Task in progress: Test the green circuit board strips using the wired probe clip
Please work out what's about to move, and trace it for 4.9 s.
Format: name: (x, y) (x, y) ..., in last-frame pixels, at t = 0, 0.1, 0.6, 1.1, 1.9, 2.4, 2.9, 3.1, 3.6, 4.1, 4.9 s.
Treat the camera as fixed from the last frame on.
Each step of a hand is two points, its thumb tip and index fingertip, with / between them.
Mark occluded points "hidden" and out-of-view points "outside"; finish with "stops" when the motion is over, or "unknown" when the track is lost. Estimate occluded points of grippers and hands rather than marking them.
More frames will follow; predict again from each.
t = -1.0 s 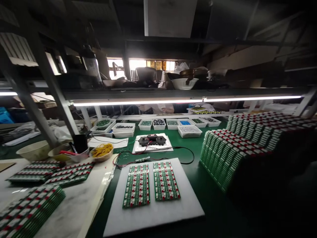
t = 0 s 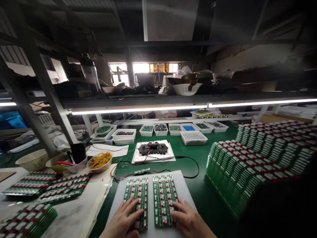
wired probe clip: (142, 171) (142, 171) (142, 171) (144, 165) (165, 170) (167, 172) (168, 175) stops
left hand: (132, 233)/(144, 210) (133, 232)/(143, 211) (138, 193)/(142, 185) (144, 165)/(146, 166) (161, 175)/(166, 169) (165, 175)/(168, 171) (164, 176)/(168, 173) (165, 177)/(168, 174) (165, 177)/(168, 175) (164, 177)/(166, 175) (164, 176)/(166, 177)
right hand: (179, 223)/(169, 215) (179, 221)/(170, 217) (177, 222)/(171, 217) (177, 210)/(171, 201) (175, 171)/(170, 167) (172, 172)/(170, 172) (171, 173)/(168, 173) (172, 174)/(169, 174) (172, 175)/(168, 175) (170, 171)/(169, 176) (168, 172)/(169, 175)

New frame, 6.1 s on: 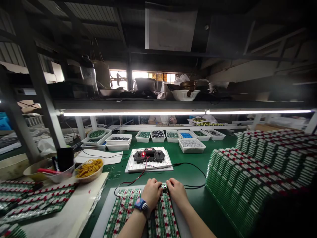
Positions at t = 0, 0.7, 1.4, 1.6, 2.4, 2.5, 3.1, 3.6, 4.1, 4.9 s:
left hand: (161, 187)/(163, 186) (161, 187)/(163, 186) (161, 187)/(163, 186) (161, 187)/(163, 186) (162, 193)/(165, 191) stops
right hand: (168, 181)/(167, 187) (168, 181)/(167, 187) (168, 181)/(167, 187) (168, 182)/(167, 187) (170, 188)/(169, 192) (169, 188)/(168, 192) (169, 186)/(168, 191) (167, 187)/(168, 192) (169, 186)/(168, 191) (169, 188)/(169, 191)

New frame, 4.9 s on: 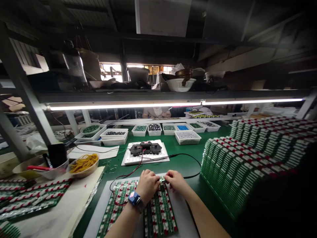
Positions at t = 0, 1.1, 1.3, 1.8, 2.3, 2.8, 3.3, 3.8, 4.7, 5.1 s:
wired probe clip: (162, 179) (162, 185) (162, 185) (159, 184) (161, 183) (162, 185) (162, 185) (162, 185) (164, 183) (164, 188)
left hand: (160, 182)/(161, 183) (160, 188)/(161, 189) (160, 188)/(161, 189) (158, 188)/(161, 185) (158, 188)/(161, 187) (159, 187)/(161, 186) (159, 188)/(161, 185) (160, 187)/(162, 186) (161, 186)/(162, 186) (161, 191)/(163, 189)
right hand: (165, 178)/(165, 180) (165, 183)/(166, 184) (165, 183)/(166, 184) (163, 182)/(166, 183) (161, 182)/(166, 183) (165, 181)/(166, 186) (166, 180)/(167, 186) (165, 179)/(167, 186) (167, 180)/(168, 185) (167, 186)/(169, 189)

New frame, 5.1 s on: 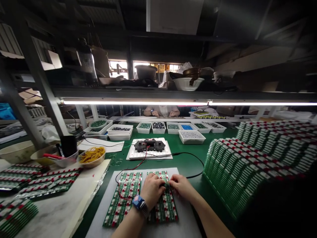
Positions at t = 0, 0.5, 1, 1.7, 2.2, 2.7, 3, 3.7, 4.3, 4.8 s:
wired probe clip: (166, 184) (166, 184) (166, 182) (166, 183) (168, 183) (168, 190) stops
left hand: (164, 187)/(166, 185) (164, 187)/(165, 188) (163, 187)/(164, 187) (164, 187)/(165, 187) (165, 187)/(166, 187) (165, 193)/(167, 191) stops
right hand: (170, 182)/(171, 185) (169, 180)/(171, 185) (168, 179)/(172, 184) (170, 182)/(172, 185) (170, 183)/(171, 185) (170, 190)/(171, 191) (171, 186)/(172, 190) (169, 183)/(171, 190) (170, 184)/(172, 191) (171, 185)/(172, 192)

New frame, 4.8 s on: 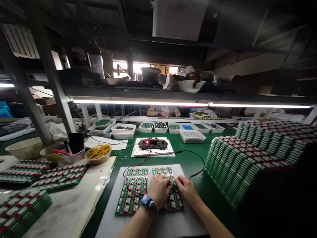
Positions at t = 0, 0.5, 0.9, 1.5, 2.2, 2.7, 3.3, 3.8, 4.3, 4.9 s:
wired probe clip: (173, 183) (173, 184) (172, 184) (174, 188) stops
left hand: (170, 186)/(171, 185) (170, 186)/(171, 185) (170, 186)/(171, 185) (171, 190)/(174, 188) stops
right hand: (176, 180)/(176, 186) (176, 179)/(176, 186) (176, 179)/(176, 185) (177, 185)/(178, 189) (177, 187)/(177, 192) (176, 185)/(177, 191) (175, 184)/(177, 192) (176, 184)/(178, 191) stops

